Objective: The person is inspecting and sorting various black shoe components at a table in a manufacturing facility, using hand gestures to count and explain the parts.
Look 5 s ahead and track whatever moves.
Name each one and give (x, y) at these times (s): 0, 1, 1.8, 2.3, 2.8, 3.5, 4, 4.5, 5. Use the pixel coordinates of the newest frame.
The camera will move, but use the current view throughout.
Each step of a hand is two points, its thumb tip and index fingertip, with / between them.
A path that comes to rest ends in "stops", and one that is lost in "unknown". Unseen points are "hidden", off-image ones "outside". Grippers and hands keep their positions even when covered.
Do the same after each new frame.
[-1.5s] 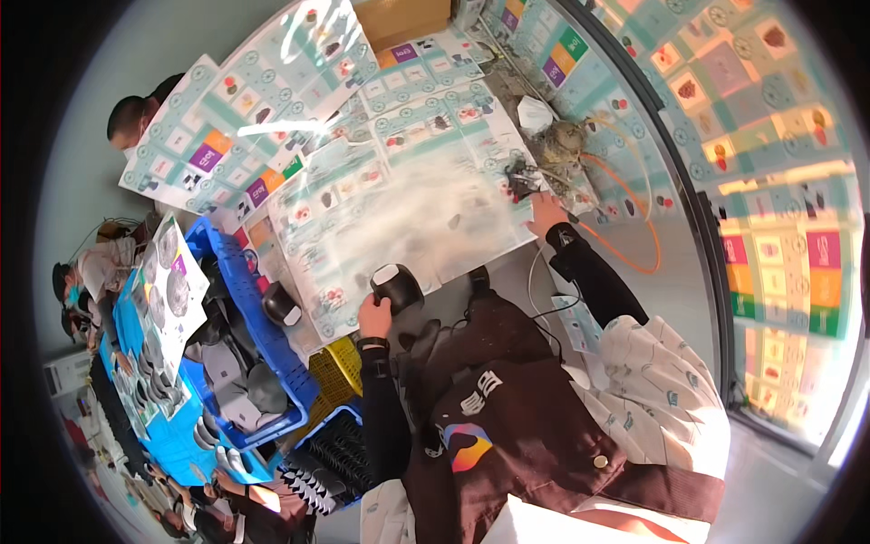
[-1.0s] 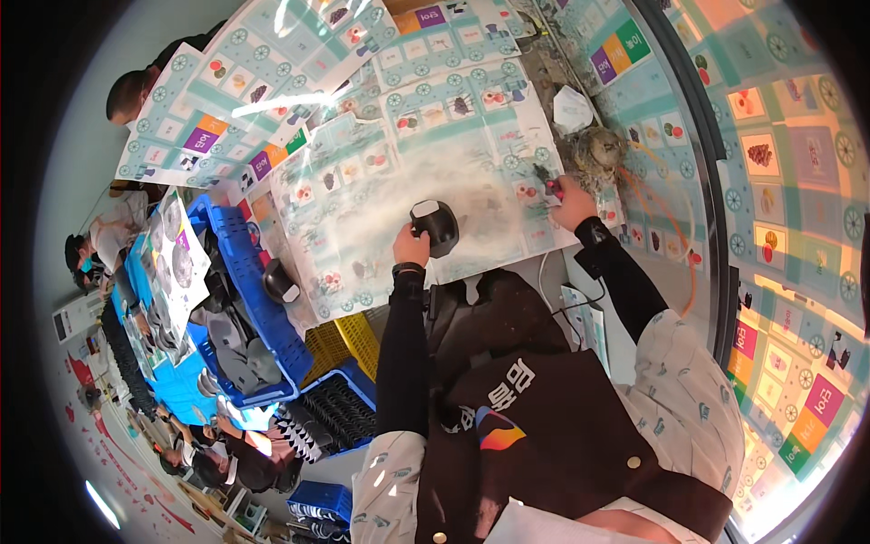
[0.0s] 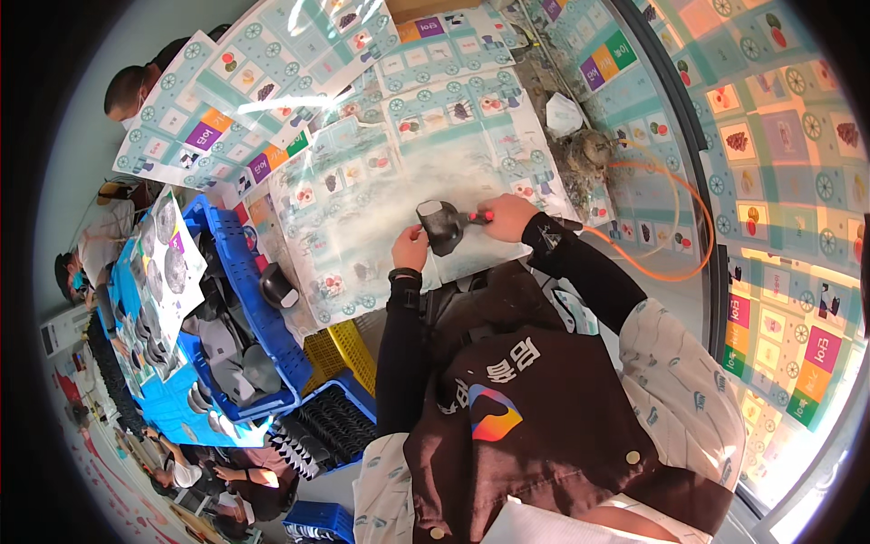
curved black shoe piece with white patch: (439, 227) (437, 228) (433, 230) (433, 230) (392, 238) (240, 349) (201, 455) (226, 407) (210, 428)
red-handled spray gun with orange hose: (478, 216) (484, 229) (467, 224) (465, 231) (468, 213) hidden hidden hidden (523, 214)
left hand: (422, 229)/(419, 223) (419, 225)/(416, 224) (409, 230)/(403, 227) (372, 249)/(370, 247) (432, 217)/(387, 230) (266, 330)/(215, 347) (212, 452)/(188, 457) (233, 416)/(213, 412) (210, 443)/(197, 446)
right hand: (487, 220)/(484, 213) (492, 240)/(487, 234) (472, 230)/(470, 225) (470, 235)/(467, 229) (520, 218)/(515, 211) (475, 204)/(462, 188) (347, 284)/(334, 277) (322, 293)/(313, 279) (310, 256)/(321, 250)

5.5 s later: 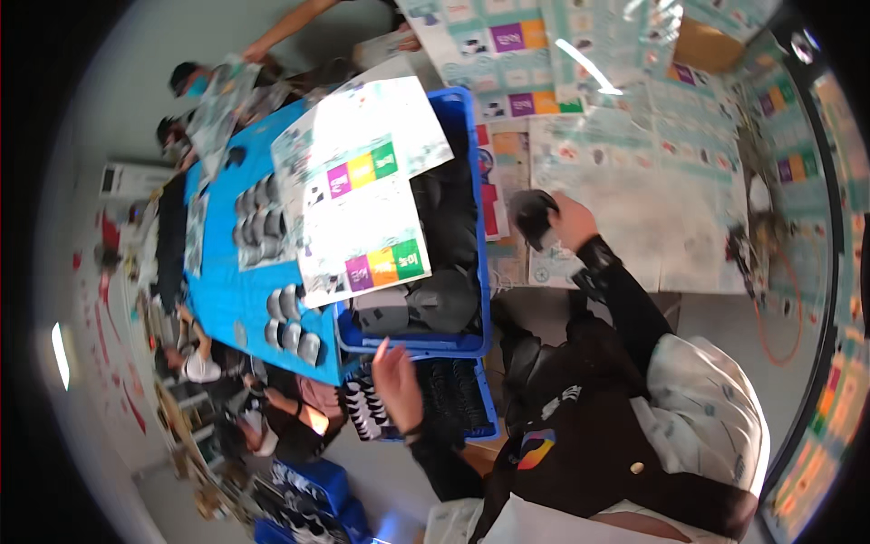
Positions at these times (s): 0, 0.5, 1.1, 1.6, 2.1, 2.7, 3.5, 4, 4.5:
curved black shoe piece with white patch: (534, 218) (543, 368) (456, 387) (342, 410) (310, 397) (330, 477) (290, 425) (516, 320) (475, 352)
left hand: (403, 356)/(385, 341) (533, 316)/(518, 299) (452, 378)/(446, 374) (352, 404)/(345, 390) (324, 392)/(314, 375) (331, 467)/(322, 464) (300, 422)/(286, 403) (500, 305)/(488, 291) (469, 345)/(467, 324)
right hand: (544, 211)/(547, 203) (546, 319)/(527, 296) unknown

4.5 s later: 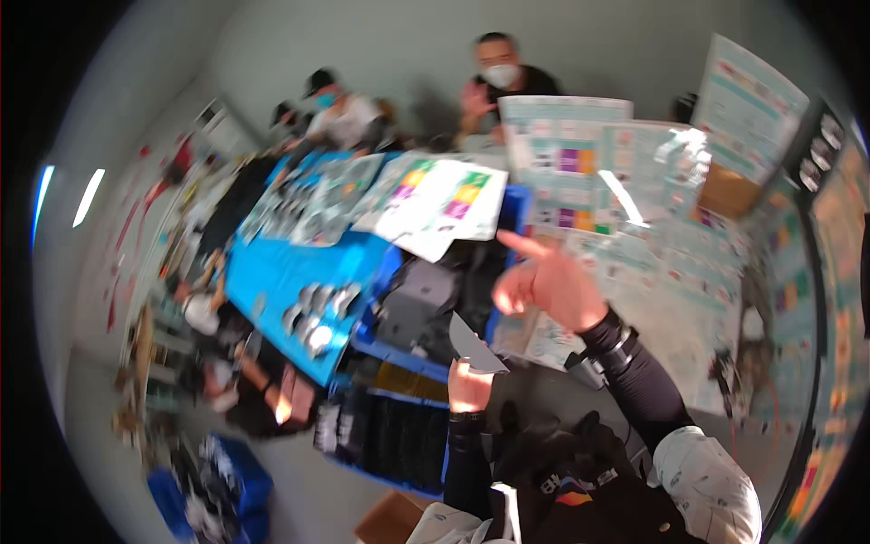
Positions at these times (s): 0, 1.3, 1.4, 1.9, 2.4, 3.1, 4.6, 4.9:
curved black shoe piece with white patch: (473, 345) (384, 296) (373, 301) (282, 351) (323, 321) (629, 354) (641, 337) (643, 337)
red-handled spray gun with orange hose: (723, 373) (723, 373) (723, 373) (723, 373) (723, 373) (723, 373) (675, 337) (676, 347)
left hand: (469, 351)/(474, 336) (387, 320)/(391, 308) (380, 327)/(384, 313) (299, 355)/(305, 331) (347, 335)/(341, 326) (608, 354)/(602, 346) (620, 330)/(617, 330) (624, 330)/(620, 329)
right hand: (549, 244)/(503, 237) (469, 338)/(468, 330) (465, 334)/(462, 323) (276, 287)/(271, 254) (352, 293)/(350, 277) (712, 389)/(727, 370) (677, 346)/(672, 342) (682, 353)/(678, 351)

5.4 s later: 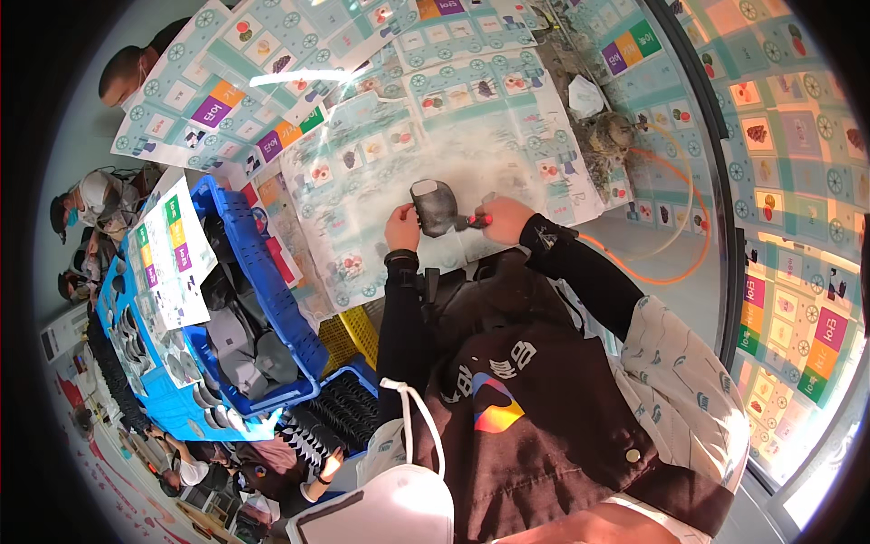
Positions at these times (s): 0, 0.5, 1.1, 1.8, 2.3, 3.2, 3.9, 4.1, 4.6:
red-handled spray gun with orange hose: (476, 220) (473, 204) (460, 198) (471, 204) (468, 206) (468, 209) (468, 193) (471, 201) (554, 158)
left hand: (411, 203)/(412, 200) (413, 204)/(406, 202) (365, 226)/(364, 222) (367, 234)/(362, 232) (362, 246)/(358, 243) (365, 246)/(358, 241) (392, 215)/(386, 210) (396, 206)/(390, 201) (456, 192)/(399, 188)
right hand: (487, 220)/(482, 218) (480, 211)/(474, 206) (468, 209)/(455, 198) (474, 207)/(461, 205) (477, 209)/(460, 207) (477, 211)/(460, 208) (480, 195)/(475, 196) (480, 199)/(477, 199) (551, 166)/(553, 159)

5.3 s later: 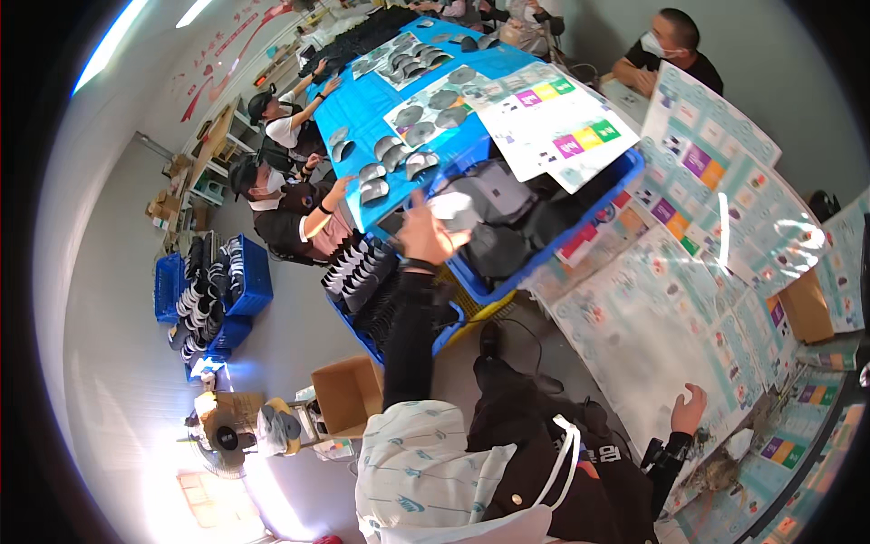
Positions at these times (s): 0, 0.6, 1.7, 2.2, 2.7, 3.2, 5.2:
curved black shoe piece with white patch: (454, 212) (382, 229) (361, 219) stops
left hand: (466, 234)/(420, 195) (382, 240)/(365, 207) (371, 230)/(347, 214) (220, 163)/(340, 180) (317, 231)/(350, 231) (364, 302)/(373, 297) (350, 289)/(361, 289)
right hand: (682, 397)/(689, 385) (603, 315)/(605, 302) (549, 277)/(551, 266) (561, 238)/(582, 223) (558, 234)/(595, 229) (569, 237)/(599, 229) (748, 228)/(763, 235)

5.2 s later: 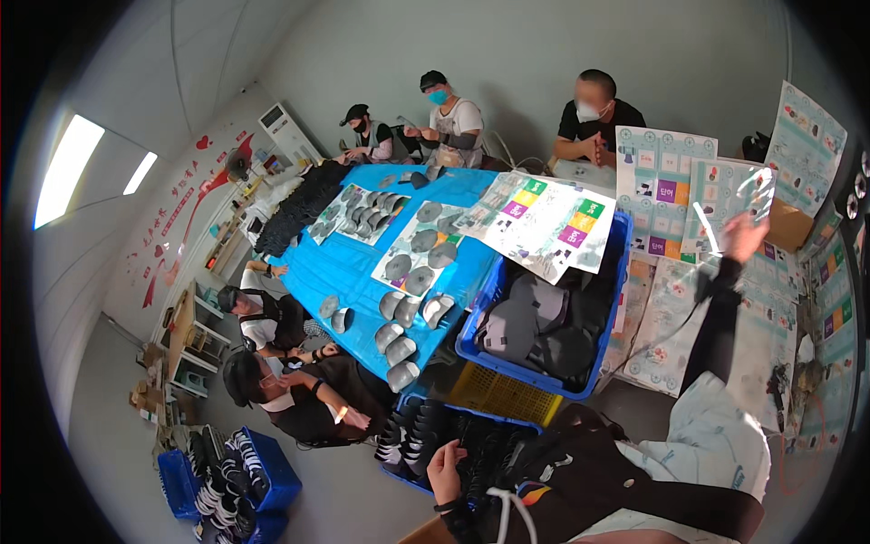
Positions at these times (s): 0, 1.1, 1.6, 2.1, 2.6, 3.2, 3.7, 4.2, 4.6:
right hand: (736, 213)/(745, 210) (606, 309)/(624, 287) stops

